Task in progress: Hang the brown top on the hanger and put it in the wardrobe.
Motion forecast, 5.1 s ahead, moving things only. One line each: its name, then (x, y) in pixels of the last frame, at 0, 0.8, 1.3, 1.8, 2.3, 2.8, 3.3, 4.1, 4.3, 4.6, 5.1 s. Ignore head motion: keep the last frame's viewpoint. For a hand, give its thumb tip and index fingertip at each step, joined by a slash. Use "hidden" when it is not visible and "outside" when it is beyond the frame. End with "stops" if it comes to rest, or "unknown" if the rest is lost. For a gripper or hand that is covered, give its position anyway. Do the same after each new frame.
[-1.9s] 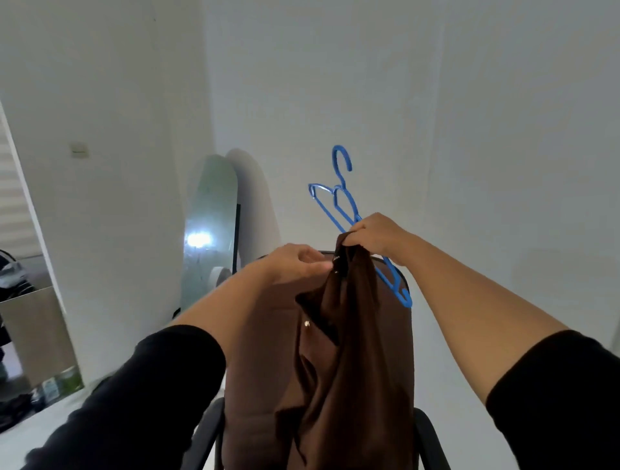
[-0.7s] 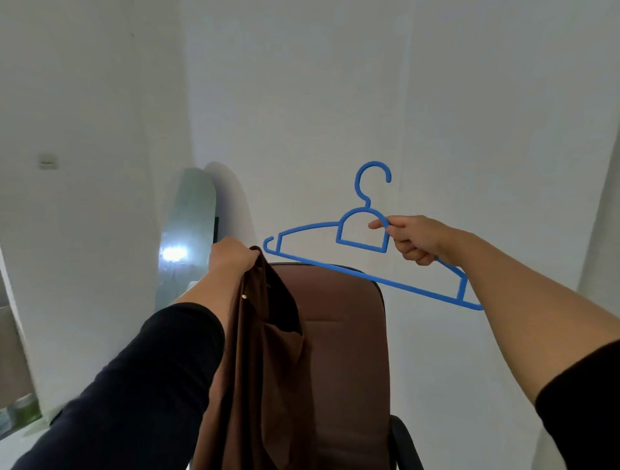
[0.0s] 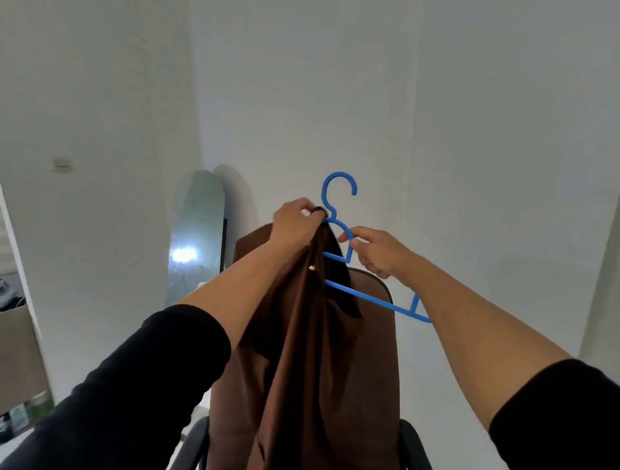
brown long-sleeved top: (295, 354) (305, 336) (291, 326) (293, 329) (320, 360) (320, 362) (387, 366) outside outside hidden outside
blue plastic hanger: (336, 242) (345, 226) (317, 203) (310, 207) (314, 228) (320, 223) (413, 179) outside outside hidden hidden
left hand: (321, 209)/(318, 215) (349, 187)/(337, 195) (315, 165)/(310, 169) (309, 173)/(302, 177) (323, 195)/(317, 203) (319, 198)/(316, 203) (338, 190)/(338, 203) outside outside outside outside
right hand: (356, 236)/(341, 241) (361, 220)/(345, 234) (387, 278)/(380, 268) (371, 249)/(393, 268) (327, 233)/(330, 217) (357, 225)/(362, 231) (442, 197)/(456, 153) outside outside unknown

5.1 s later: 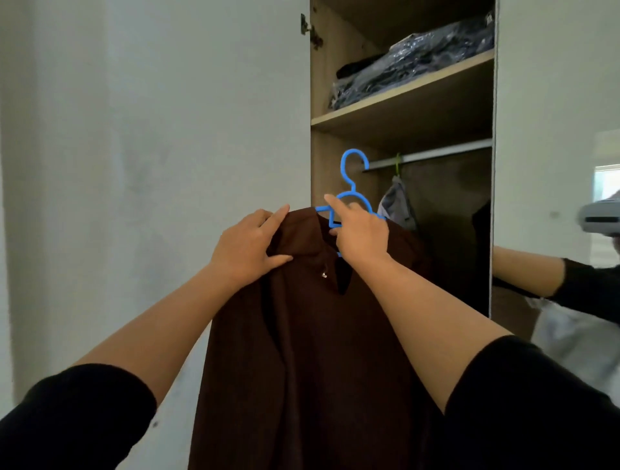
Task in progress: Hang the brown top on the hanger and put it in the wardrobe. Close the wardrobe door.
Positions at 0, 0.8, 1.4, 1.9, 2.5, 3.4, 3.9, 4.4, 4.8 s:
brown long-sleeved top: (320, 354) (354, 268) (387, 256) (391, 278) (386, 269) (386, 269) (386, 269) hidden hidden
blue plastic hanger: (351, 197) (414, 168) (431, 172) (431, 182) (433, 173) (433, 173) (433, 173) hidden hidden
white wardrobe door: (208, 194) (208, 194) (208, 194) (208, 194) (208, 194) (215, 271) (302, 334) (392, 362) (385, 274)
left hand: (292, 252)/(285, 200) (347, 201)/(349, 171) (383, 206)/(383, 178) (386, 225)/(386, 198) (242, 226)/(237, 197) (134, 236)/(122, 222) (275, 241)/(266, 213) (427, 245)/(424, 214) (471, 265)/(471, 225)
right hand: (336, 224)/(330, 190) (405, 190)/(402, 161) (428, 196)/(424, 171) (414, 197)/(422, 185) (280, 238)/(281, 215) (158, 364)/(136, 347) (297, 429)/(268, 384) (464, 429)/(433, 380) (490, 400)/(477, 353)

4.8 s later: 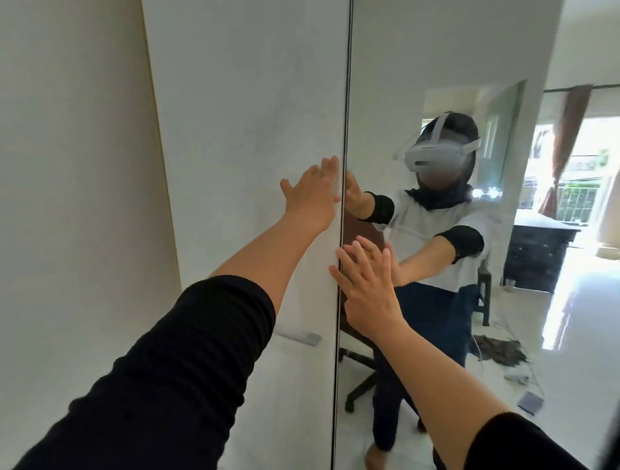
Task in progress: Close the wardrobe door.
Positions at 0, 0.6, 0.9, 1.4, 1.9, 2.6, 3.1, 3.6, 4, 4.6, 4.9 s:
white wardrobe door: (257, 204) (475, 468) stops
left hand: (331, 191)/(332, 155) (507, 211)/(519, 160) outside outside outside unknown
right hand: (342, 298)/(335, 265) (493, 354)/(489, 305) outside outside outside unknown

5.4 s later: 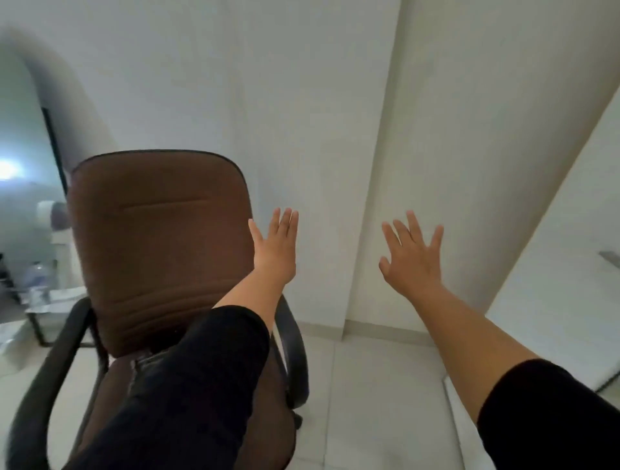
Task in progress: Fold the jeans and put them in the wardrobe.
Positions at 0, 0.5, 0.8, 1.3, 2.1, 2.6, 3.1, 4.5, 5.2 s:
grey jeans: (145, 366) (145, 366) (145, 366) (145, 366) (166, 346) (55, 312) outside outside outside
left hand: (290, 255)/(291, 209) (132, 298)/(122, 253) (125, 337)/(115, 299) (144, 364)/(125, 343) (149, 375)/(134, 361) (113, 335)/(112, 313) (33, 232)/(26, 180) (236, 167)/(226, 104) (237, 159)/(254, 113)
right hand: (383, 255)/(388, 220) (227, 276)/(231, 248) (204, 304)/(210, 282) (216, 319)/(221, 308) (225, 331)/(230, 320) (230, 286)/(227, 274) (284, 213)/(274, 186) (341, 160)/(323, 173) (341, 220)/(427, 166)

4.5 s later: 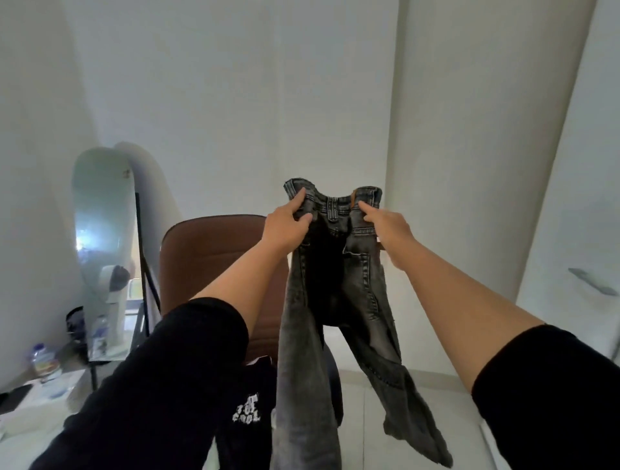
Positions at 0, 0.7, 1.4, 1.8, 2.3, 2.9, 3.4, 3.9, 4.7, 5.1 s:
grey jeans: (329, 320) (331, 308) (310, 319) (324, 307) (331, 302) (336, 299) (322, 316) (318, 318) (314, 321) (286, 323)
left hand: (310, 212)/(304, 186) (310, 209)/(317, 189) (271, 253)/(255, 269) (296, 327)/(301, 327) (314, 293)/(300, 287) (297, 251)/(292, 250) (290, 211)/(258, 205) (258, 204)/(248, 193) (275, 227)/(289, 225) (276, 206)/(287, 200)
right hand: (359, 206)/(351, 213) (361, 233)/(405, 208) (316, 194)/(323, 202) (343, 189)/(351, 198) (342, 194)/(345, 198) (345, 185)/(386, 176) (349, 257)/(358, 252) (335, 231)/(330, 214) (371, 223)/(364, 207) (326, 269)/(320, 250)

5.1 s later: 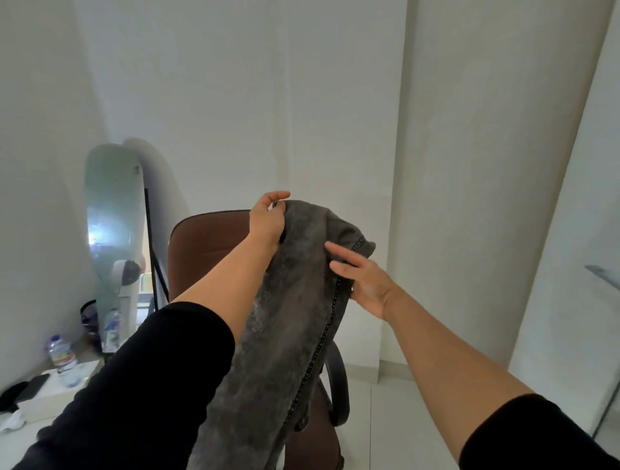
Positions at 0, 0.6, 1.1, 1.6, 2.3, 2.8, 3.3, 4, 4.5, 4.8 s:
grey jeans: (286, 320) (326, 341) (348, 343) (369, 351) (344, 371) (320, 383) (265, 398) (256, 344) (254, 366) (252, 391)
left hand: (279, 201)/(290, 195) (286, 275)/(258, 263) (320, 245)/(333, 241) (305, 245)/(321, 241) (294, 273)/(302, 255) (289, 291)/(278, 260) (232, 305)/(221, 275) (237, 297)/(232, 283) (233, 325)/(228, 316) (240, 379)/(226, 391)
right hand: (329, 265)/(324, 245) (327, 253)/(312, 229) (387, 256)/(379, 237) (390, 258)/(388, 222) (344, 269)/(347, 238) (346, 291)/(338, 265) (291, 298)/(285, 286) (269, 290)/(266, 286) (261, 316)/(259, 313) (274, 366)/(271, 379)

